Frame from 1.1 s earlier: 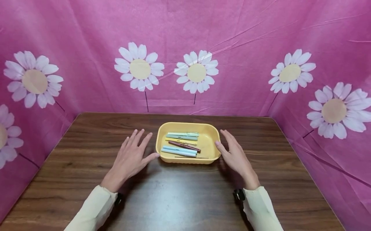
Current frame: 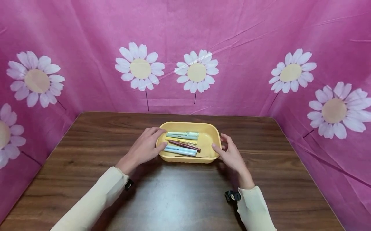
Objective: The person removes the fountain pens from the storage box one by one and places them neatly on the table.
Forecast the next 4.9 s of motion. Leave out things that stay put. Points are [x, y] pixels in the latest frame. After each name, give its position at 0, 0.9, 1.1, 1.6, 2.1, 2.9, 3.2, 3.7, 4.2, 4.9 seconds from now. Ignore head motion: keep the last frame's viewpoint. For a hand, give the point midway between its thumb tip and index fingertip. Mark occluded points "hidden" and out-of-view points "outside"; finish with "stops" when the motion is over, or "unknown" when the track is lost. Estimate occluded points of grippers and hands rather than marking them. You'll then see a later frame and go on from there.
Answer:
left hand: [170, 138] [178, 130] [181, 130] [186, 130] [186, 129] [189, 132] [186, 136] [185, 138] [186, 133] [185, 131]

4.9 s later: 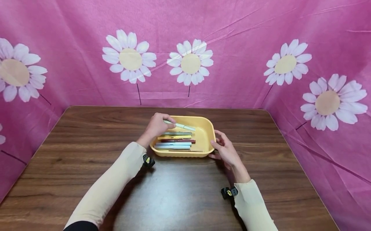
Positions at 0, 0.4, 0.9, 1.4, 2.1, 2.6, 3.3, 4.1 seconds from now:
pale green fountain pen: [179, 126] [176, 124] [169, 123] [162, 120] [144, 119] [126, 124] [111, 131] [109, 129]
left hand: [178, 125] [174, 124] [166, 122] [157, 120] [138, 119] [120, 125] [113, 131] [113, 130]

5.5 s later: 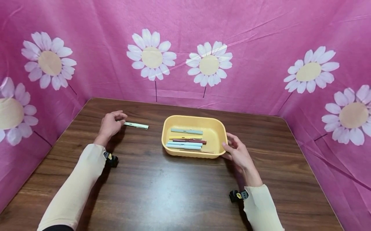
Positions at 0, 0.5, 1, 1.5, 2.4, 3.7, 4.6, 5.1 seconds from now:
gray-teal fountain pen: [187, 131] [187, 131] [187, 131] [187, 131] [187, 131] [192, 130] [194, 134] [195, 130]
left hand: [127, 119] [143, 115] [159, 116] [175, 119] [193, 124] [191, 132] [194, 135] [193, 130]

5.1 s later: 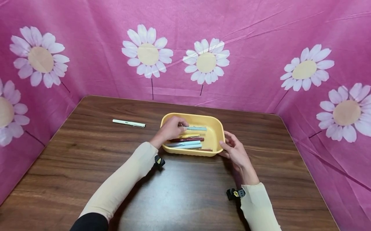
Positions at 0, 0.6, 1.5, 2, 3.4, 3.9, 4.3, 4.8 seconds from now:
gray-teal fountain pen: [192, 128] [189, 125] [182, 121] [177, 121] [144, 122] [132, 129] stops
left hand: [190, 128] [186, 126] [177, 123] [172, 122] [139, 123] [128, 128] stops

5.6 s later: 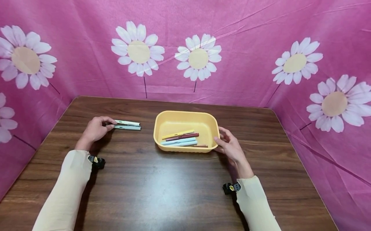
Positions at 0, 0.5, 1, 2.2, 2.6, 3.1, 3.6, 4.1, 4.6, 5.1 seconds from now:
yellow fountain pen: [178, 133] [178, 133] [178, 133] [178, 133] [178, 133] [184, 132] [185, 134] [186, 131] [188, 127] [185, 126]
left hand: [117, 124] [123, 118] [144, 124] [169, 127] [180, 127] [185, 133] [187, 137] [187, 132] [187, 128] [185, 127]

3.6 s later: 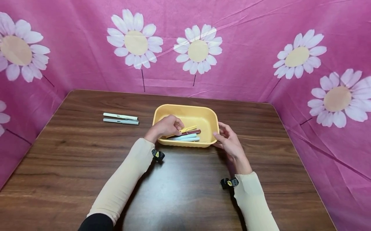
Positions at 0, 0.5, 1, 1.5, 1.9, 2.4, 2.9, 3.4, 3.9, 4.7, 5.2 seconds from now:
yellow fountain pen: [184, 130] [185, 127] [187, 122] [184, 121] [178, 121] [170, 118] [162, 119] [156, 121] [155, 121] [149, 122] [143, 122]
left hand: [186, 132] [186, 128] [186, 123] [184, 123] [177, 121] [168, 119] [161, 119] [155, 122] [155, 121] [147, 122] [141, 123]

